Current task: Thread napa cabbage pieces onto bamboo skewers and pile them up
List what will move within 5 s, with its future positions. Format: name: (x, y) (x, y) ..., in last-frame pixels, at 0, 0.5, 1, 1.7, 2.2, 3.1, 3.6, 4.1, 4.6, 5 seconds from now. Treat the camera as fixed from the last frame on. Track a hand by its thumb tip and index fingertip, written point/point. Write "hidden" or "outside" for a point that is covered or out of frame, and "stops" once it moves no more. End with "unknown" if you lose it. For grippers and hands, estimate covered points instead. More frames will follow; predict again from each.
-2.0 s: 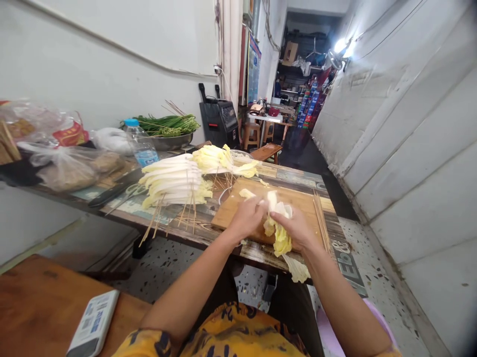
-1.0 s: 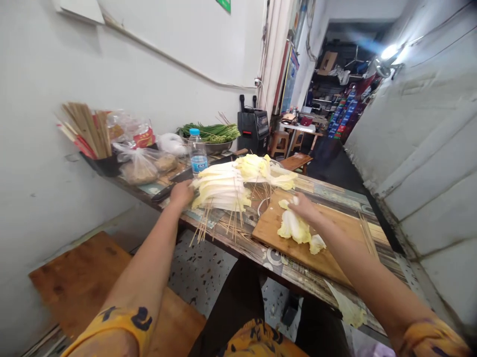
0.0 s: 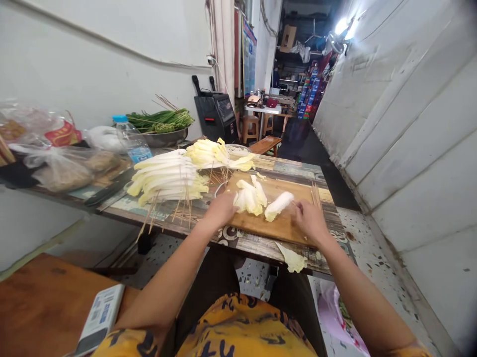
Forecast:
large napa cabbage leaf: (279, 205) (271, 269) (284, 279) (287, 281) (286, 288) (282, 292) (282, 293) (271, 281) (286, 263) (283, 260)
narrow napa cabbage leaf: (239, 201) (235, 210) (239, 248) (236, 252) (239, 253) (244, 254) (246, 255) (258, 258) (274, 243) (273, 242)
bamboo skewer: (291, 205) (286, 243) (283, 262) (281, 263) (283, 265) (281, 265) (282, 266) (275, 255) (293, 246) (291, 246)
left hand: (238, 207)/(238, 200) (239, 206)/(242, 198) (238, 231)/(243, 231) (240, 234)/(246, 237) (243, 237)/(250, 241) (248, 240)/(254, 250) (251, 241)/(253, 257) (265, 247)/(264, 265) (244, 209)/(239, 201) (252, 201)/(248, 201)
right hand: (293, 206)/(294, 204) (301, 259)/(286, 250) (310, 289)/(293, 277) (315, 289)/(298, 279) (314, 292)/(296, 282) (307, 294)/(290, 281) (306, 294)/(290, 285) (294, 276)/(278, 276) (308, 266)/(297, 260) (303, 265)/(293, 259)

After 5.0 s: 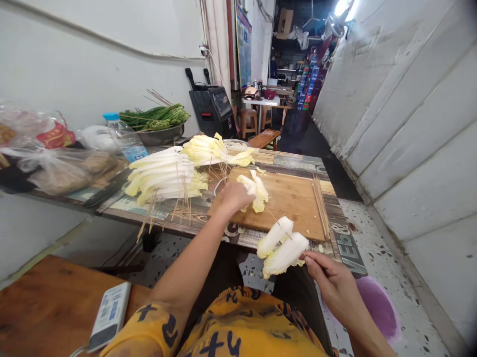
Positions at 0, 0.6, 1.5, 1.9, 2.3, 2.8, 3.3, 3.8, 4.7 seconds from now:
large napa cabbage leaf: (285, 255) (282, 255) (284, 258) (281, 257) (278, 257) (277, 259) (281, 256) (278, 242) (306, 231)
narrow napa cabbage leaf: (274, 237) (270, 238) (272, 242) (269, 239) (267, 238) (266, 239) (273, 234) (272, 223) (304, 217)
small napa cabbage leaf: (251, 192) (250, 214) (249, 217) (255, 223) (252, 225) (251, 230) (262, 222) (266, 207) (304, 206)
bamboo skewer: (293, 241) (288, 242) (291, 244) (287, 240) (284, 241) (283, 243) (289, 239) (287, 230) (307, 238)
left hand: (252, 196)/(248, 197) (250, 211)/(255, 209) (250, 214)/(255, 211) (260, 221)/(264, 223) (259, 219)/(266, 220) (260, 226)/(265, 225) (244, 194)/(240, 189) (270, 207)/(274, 204) (311, 224)/(304, 207)
right hand: (306, 259)/(295, 254) (302, 258)/(291, 255) (304, 262)/(292, 255) (301, 260)/(289, 254) (298, 260)/(287, 257) (296, 259)/(284, 257) (300, 255)/(290, 252) (297, 244)/(289, 247) (309, 250)/(299, 247)

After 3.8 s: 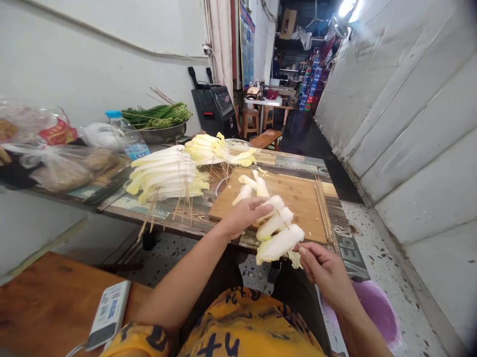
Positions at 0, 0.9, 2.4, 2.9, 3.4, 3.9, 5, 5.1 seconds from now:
large napa cabbage leaf: (280, 244) (307, 233) (293, 222) (287, 236) (310, 235) (301, 235) (284, 258) (284, 257)
narrow napa cabbage leaf: (274, 224) (306, 219) (293, 209) (282, 223) (305, 221) (296, 221) (275, 244) (274, 244)
small napa cabbage leaf: (269, 208) (304, 209) (293, 198) (282, 205) (302, 205) (293, 207) (268, 229) (267, 229)
pale napa cabbage leaf: (242, 194) (242, 194) (242, 194) (242, 194) (244, 197) (238, 193) (250, 215) (250, 214)
bamboo skewer: (289, 232) (309, 240) (308, 224) (299, 227) (324, 224) (311, 226) (289, 243) (289, 243)
left hand: (273, 208)/(276, 206) (313, 226)/(306, 208) (283, 196)/(283, 191) (284, 206)/(287, 202) (247, 204)/(243, 192) (240, 199)/(239, 189) (256, 206)/(260, 209) (255, 205)/(259, 209)
right hand: (299, 247)/(291, 249) (311, 253)/(301, 249) (313, 240)/(302, 235) (307, 246)/(297, 239) (328, 247)/(320, 238) (317, 245)/(306, 243) (301, 262)/(292, 269) (301, 262)/(294, 272)

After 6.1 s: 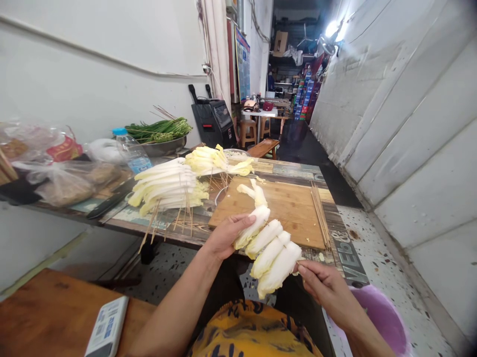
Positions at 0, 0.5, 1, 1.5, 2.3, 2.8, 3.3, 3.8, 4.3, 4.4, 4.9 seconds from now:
large napa cabbage leaf: (279, 270) (279, 273) (281, 269) (285, 241) (279, 252) (281, 233) (236, 219) (150, 166) (282, 206) (292, 217) (302, 218)
narrow napa cabbage leaf: (271, 255) (270, 258) (271, 254) (276, 229) (266, 242) (274, 219) (229, 205) (143, 156) (274, 196) (292, 206) (302, 210)
small napa cabbage leaf: (264, 239) (264, 242) (264, 239) (271, 216) (260, 227) (270, 203) (226, 188) (138, 145) (269, 188) (292, 198) (300, 202)
pale napa cabbage leaf: (252, 227) (252, 232) (251, 232) (261, 207) (245, 225) (241, 215) stops
bamboo skewer: (286, 249) (286, 250) (287, 248) (290, 234) (281, 240) (293, 217) (253, 205) (164, 164) (290, 205) (305, 221) (306, 226)
left hand: (258, 219)/(264, 222) (260, 223)/(264, 224) (261, 222)/(266, 225) (252, 220)/(259, 212) (252, 218)/(251, 213) (240, 188)/(249, 190) (218, 193)/(222, 188) (128, 133)/(136, 138) (246, 186)/(250, 172) (273, 198)/(275, 186) (305, 219)/(301, 202)
right hand: (297, 266)/(290, 281) (298, 266)/(292, 282) (297, 264)/(292, 279) (300, 250)/(290, 251) (296, 255)/(285, 254) (297, 229)/(295, 241) (256, 223)/(252, 226) (162, 168)/(159, 174) (290, 215)/(287, 222) (304, 223)/(299, 230) (309, 234)/(306, 234)

